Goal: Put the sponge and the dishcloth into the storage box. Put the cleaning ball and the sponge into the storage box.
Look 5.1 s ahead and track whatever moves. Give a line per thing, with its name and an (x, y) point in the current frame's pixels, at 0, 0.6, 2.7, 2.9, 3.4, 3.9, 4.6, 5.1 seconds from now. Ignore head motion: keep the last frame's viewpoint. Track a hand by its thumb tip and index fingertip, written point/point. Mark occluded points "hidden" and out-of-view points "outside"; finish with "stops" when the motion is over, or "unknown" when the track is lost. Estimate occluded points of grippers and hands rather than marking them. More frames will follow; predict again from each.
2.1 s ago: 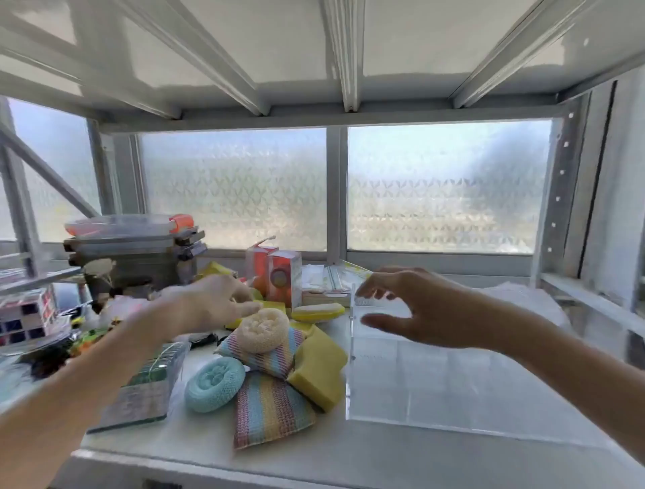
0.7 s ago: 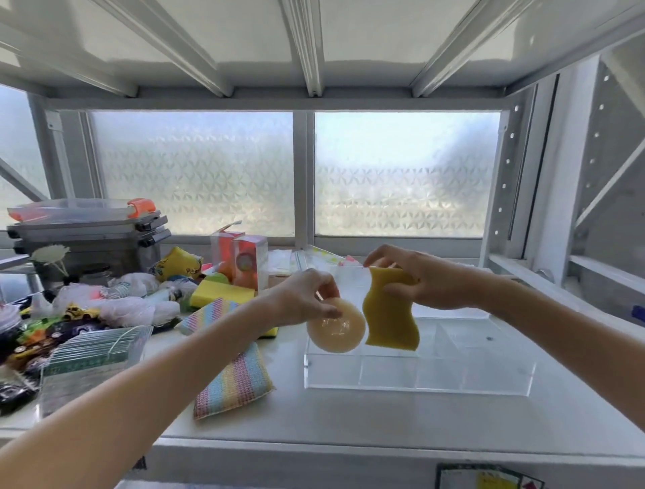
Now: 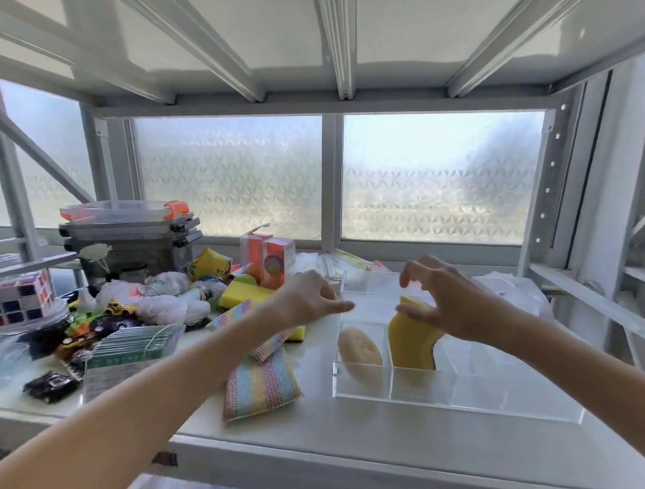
rainbow striped dishcloth: (252, 331) (238, 325) (419, 294) stops
rainbow striped dishcloth: (260, 385) (260, 385) (479, 240) (493, 256) (473, 286) (466, 296) stops
yellow and green rectangular sponge: (246, 295) (243, 289) (357, 231) (378, 242) (380, 276) (376, 266) (334, 267) (334, 267)
yellow and green rectangular sponge: (295, 333) (295, 333) (295, 333) (295, 333) (295, 333) (295, 333) (373, 222) (365, 272)
left hand: (354, 305)/(324, 317) (260, 301)/(237, 305) (346, 232)/(351, 219) (369, 236)/(367, 224) (371, 258)/(367, 261) (357, 245)/(348, 240) (384, 247)/(375, 210) (282, 310)/(277, 276)
right hand: (396, 307)/(402, 286) (246, 337)/(271, 311) (502, 218)/(488, 209) (510, 226)/(487, 224) (450, 266)/(428, 274) (436, 262)/(430, 252) (472, 280)/(468, 279) (458, 295)/(454, 294)

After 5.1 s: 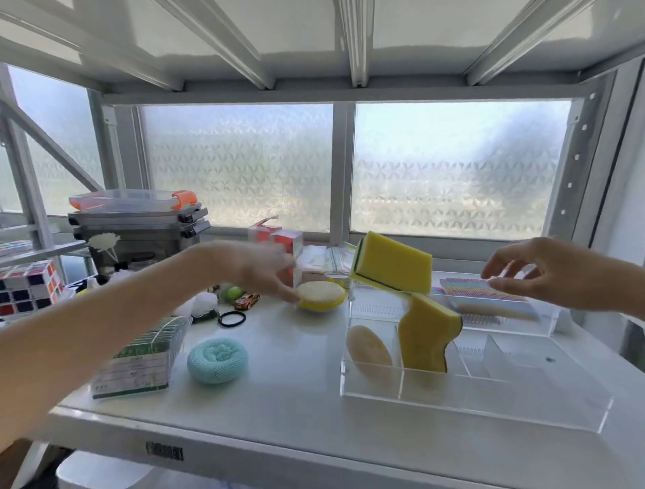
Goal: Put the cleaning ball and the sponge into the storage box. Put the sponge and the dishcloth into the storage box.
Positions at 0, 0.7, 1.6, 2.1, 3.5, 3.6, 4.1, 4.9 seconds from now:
yellow and green rectangular sponge: (358, 258) (358, 258) (358, 258) (358, 258) (398, 266) (412, 263) (437, 261) (400, 293)
yellow and green rectangular sponge: (394, 264) (394, 264) (394, 264) (394, 264) (508, 227) (509, 226) (513, 235) (413, 266)
teal round cleaning ball: (218, 361) (226, 365) (532, 308) (495, 352) stops
round yellow and gray sponge: (319, 295) (346, 282) (584, 275) (604, 327) (562, 351) stops
left hand: (306, 296)/(300, 262) (260, 382)/(270, 335) (553, 296)/(533, 283) (521, 325)/(494, 314) (394, 264)/(388, 251) (411, 262)/(401, 253) (434, 270)/(433, 250) (389, 280)/(388, 250)
right hand: (489, 285)/(485, 284) (320, 299)/(316, 283) (626, 264)/(619, 266) (633, 296)/(619, 288) (517, 254)/(517, 226) (517, 253)/(518, 226) (521, 263)/(523, 235) (428, 283)/(420, 264)

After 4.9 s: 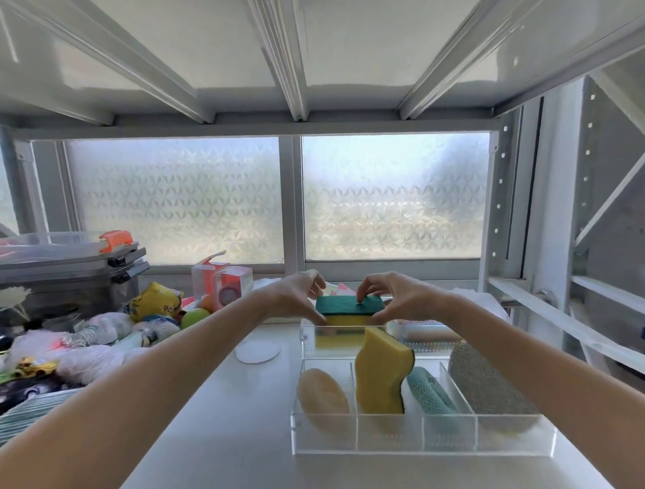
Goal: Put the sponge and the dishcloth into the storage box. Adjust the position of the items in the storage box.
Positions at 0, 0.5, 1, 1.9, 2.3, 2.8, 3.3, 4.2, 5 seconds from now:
left hand: (326, 325)/(326, 290) (340, 323)/(340, 294) (389, 304)/(389, 319) (335, 365)/(313, 357) (329, 387)/(306, 382) (333, 378)/(322, 364) (332, 378)/(318, 369) (333, 369)/(316, 357) (306, 363)/(297, 387)
right hand: (365, 326)/(357, 306) (369, 305)/(375, 296) (387, 315)/(387, 323) (383, 331)/(398, 327) (378, 359)/(384, 336) (381, 360)/(387, 334) (437, 413)/(411, 376) (408, 395)/(426, 358) (488, 374)/(506, 353)

